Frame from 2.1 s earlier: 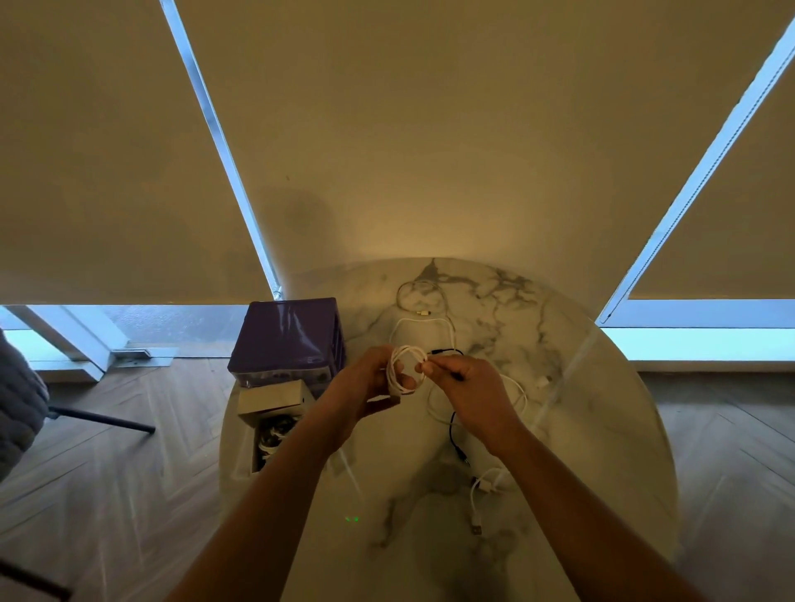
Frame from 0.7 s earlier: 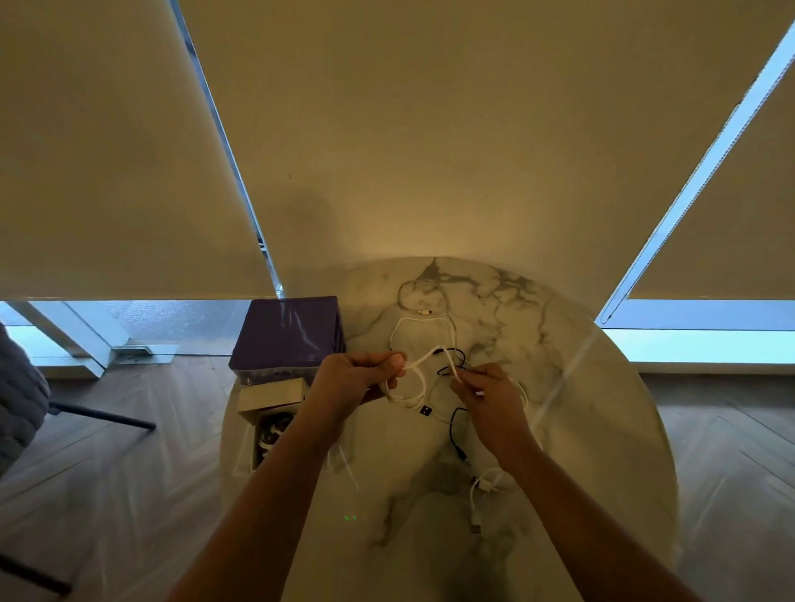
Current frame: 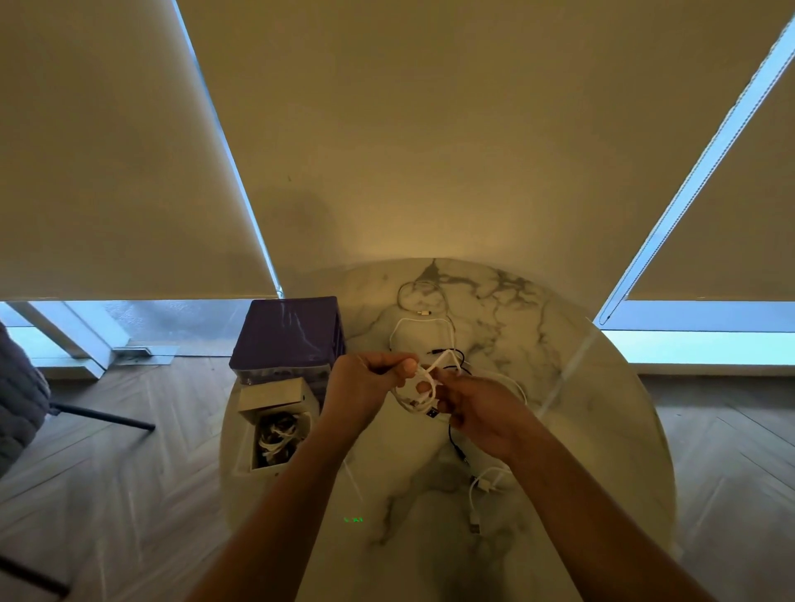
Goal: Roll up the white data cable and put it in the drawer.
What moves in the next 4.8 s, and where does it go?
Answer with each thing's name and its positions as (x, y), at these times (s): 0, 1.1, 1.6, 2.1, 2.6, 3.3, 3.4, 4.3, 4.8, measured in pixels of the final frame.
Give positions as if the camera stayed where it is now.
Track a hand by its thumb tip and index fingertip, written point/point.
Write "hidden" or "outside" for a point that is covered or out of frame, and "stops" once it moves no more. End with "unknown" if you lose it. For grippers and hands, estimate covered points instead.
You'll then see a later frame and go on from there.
white data cable: (419, 385) (405, 372) (415, 371) (407, 375) (406, 382) (422, 387) (420, 388) (423, 383) (426, 374)
left hand: (413, 363)/(417, 355) (389, 347)/(399, 343) (394, 353)/(410, 343) (394, 362)/(411, 353) (422, 350)/(415, 371) (419, 365)/(429, 369) (415, 366)/(425, 369) (413, 371)/(418, 362) (407, 361)/(411, 354)
right hand: (437, 376)/(419, 374) (458, 450)/(442, 437) (411, 400)/(425, 389) (436, 373)/(430, 377) (428, 362)/(424, 362) (441, 366)/(428, 356) (439, 372)/(430, 377) (434, 360)/(421, 368) (414, 395)/(411, 379)

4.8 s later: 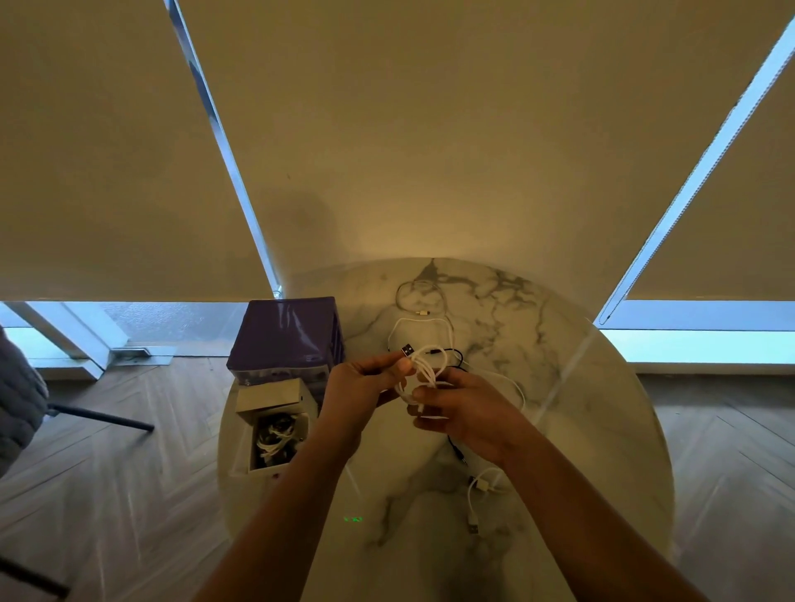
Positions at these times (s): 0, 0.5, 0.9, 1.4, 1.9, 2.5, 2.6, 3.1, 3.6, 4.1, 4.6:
white data cable: (424, 375) (406, 374) (405, 377) (402, 378) (416, 380) (422, 380) (424, 379) (426, 384) (424, 380) (419, 379) (419, 370)
left hand: (404, 362)/(409, 354) (390, 357)/(395, 348) (392, 363)/(407, 363) (395, 352)/(408, 358) (396, 372)/(405, 365) (405, 372)/(412, 364) (405, 369)/(411, 363) (406, 375)/(415, 370) (405, 370)/(413, 365) (401, 366)/(410, 361) (395, 364)/(403, 358)
right hand: (412, 396)/(409, 380) (412, 443)/(408, 422) (412, 445)/(402, 423) (424, 442)/(422, 428) (428, 403)/(427, 395) (430, 379)/(419, 374) (429, 378)/(418, 374) (427, 382)/(423, 385) (425, 375)/(414, 382) (411, 386)/(405, 379) (407, 371)/(390, 380)

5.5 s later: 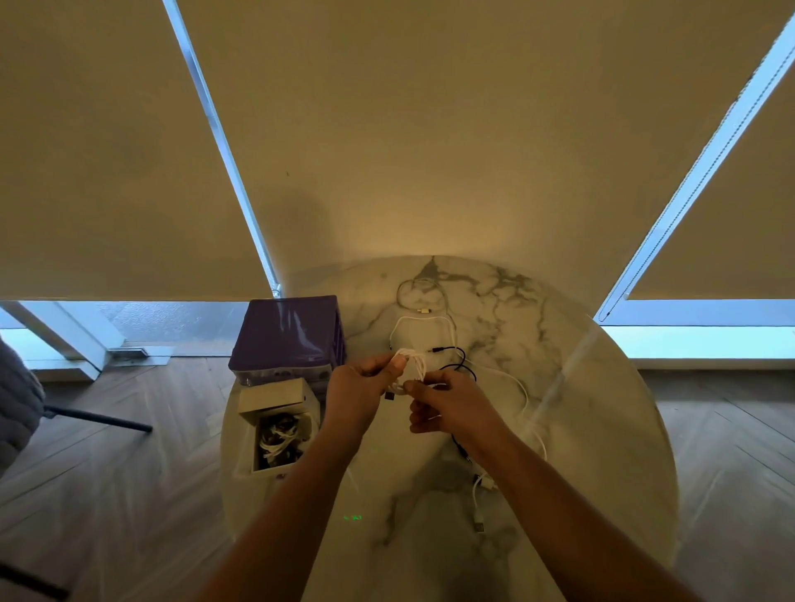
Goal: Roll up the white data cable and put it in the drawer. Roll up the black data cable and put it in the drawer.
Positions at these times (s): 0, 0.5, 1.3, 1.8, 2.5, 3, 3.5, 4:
white data cable: (407, 370) (406, 371) (408, 391) (368, 416) (281, 434) (281, 431) stops
left hand: (399, 358)/(400, 351) (398, 353)/(405, 358) (393, 356)/(408, 371) (350, 395)/(362, 402) (271, 452)/(251, 441) (276, 459)/(245, 456) stops
right hand: (404, 385)/(410, 383) (417, 375)/(418, 371) (418, 380)/(418, 374) (381, 399)/(378, 399) (303, 423)/(313, 436) (302, 422)/(315, 430) (290, 446)/(300, 428) (296, 430)/(306, 432)

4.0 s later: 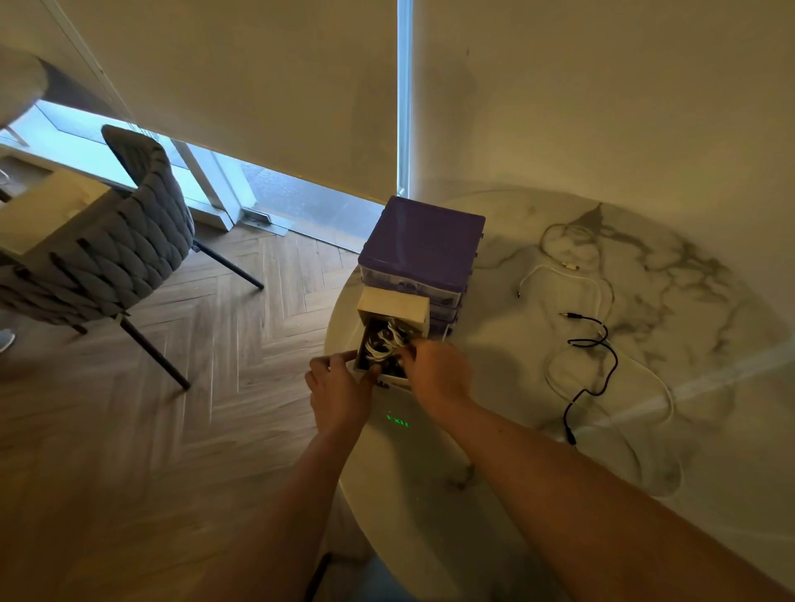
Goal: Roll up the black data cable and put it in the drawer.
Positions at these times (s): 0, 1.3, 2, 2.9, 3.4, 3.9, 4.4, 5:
black data cable: (599, 355) (605, 366) (610, 342) (602, 329) (564, 313) (592, 322) (584, 347) (593, 351)
left hand: (375, 364)/(350, 351) (524, 402)/(521, 399) (576, 363)/(568, 356) (563, 299)/(588, 317) (514, 268)/(535, 284) (524, 332)/(537, 344) (510, 283)/(532, 271) (551, 327)/(575, 343)
right hand: (403, 345)/(410, 350) (600, 400)/(585, 380) (594, 363)/(593, 352) (574, 354)/(615, 315) (605, 327)/(589, 323) (668, 288)/(637, 277) (630, 387)/(607, 362) (643, 361)/(610, 377)

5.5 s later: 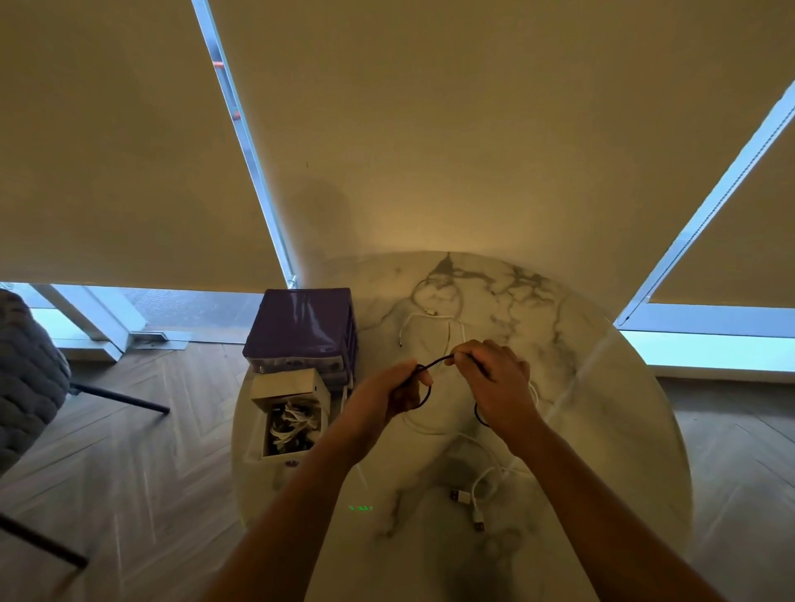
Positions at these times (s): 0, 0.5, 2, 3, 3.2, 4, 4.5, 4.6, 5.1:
black data cable: (430, 370) (415, 365) (419, 379) (422, 392) (420, 382) (437, 386) (428, 389) stops
left hand: (410, 361)/(435, 387) (394, 345)/(425, 353) (408, 364)/(415, 384) (407, 363)/(408, 380) (411, 362)/(415, 377) (412, 367)/(433, 367) (423, 371)/(427, 373) (419, 372)/(422, 368) (414, 351)/(425, 365)
right hand: (457, 353)/(446, 363) (438, 375)/(426, 373) (435, 372)/(424, 363) (430, 377)/(414, 383) (434, 372)/(419, 387) (449, 367)/(439, 386) (435, 371)/(425, 389) stops

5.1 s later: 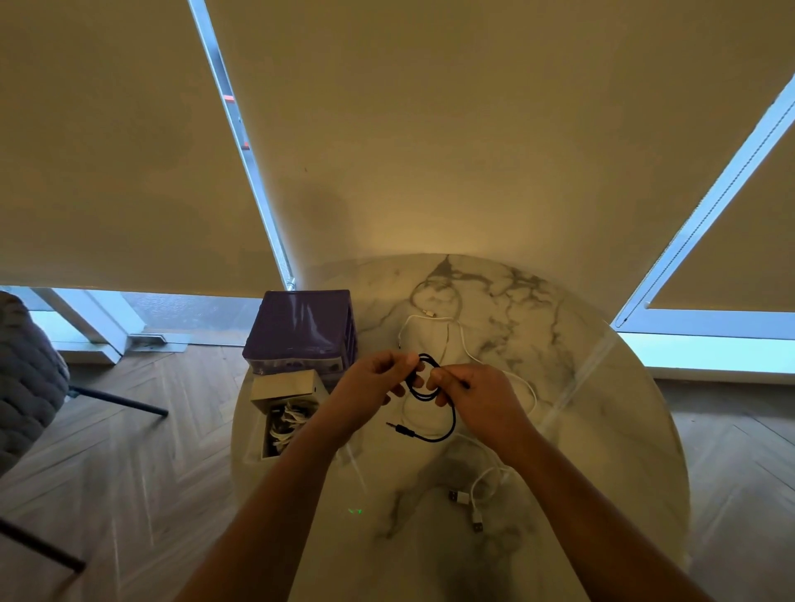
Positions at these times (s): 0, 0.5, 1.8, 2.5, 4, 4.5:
black data cable: (426, 389) (429, 385) (435, 360) (417, 354) (420, 384) (416, 381)
left hand: (414, 352)/(425, 365) (415, 363)/(427, 365) (414, 353)/(424, 356) (396, 337)/(404, 336) (420, 363)/(424, 353) (410, 359)/(415, 357)
right hand: (435, 368)/(425, 388) (440, 363)/(429, 381) (443, 372)/(430, 356) (421, 413)/(412, 390) (440, 371)/(429, 376) (442, 384)/(433, 379)

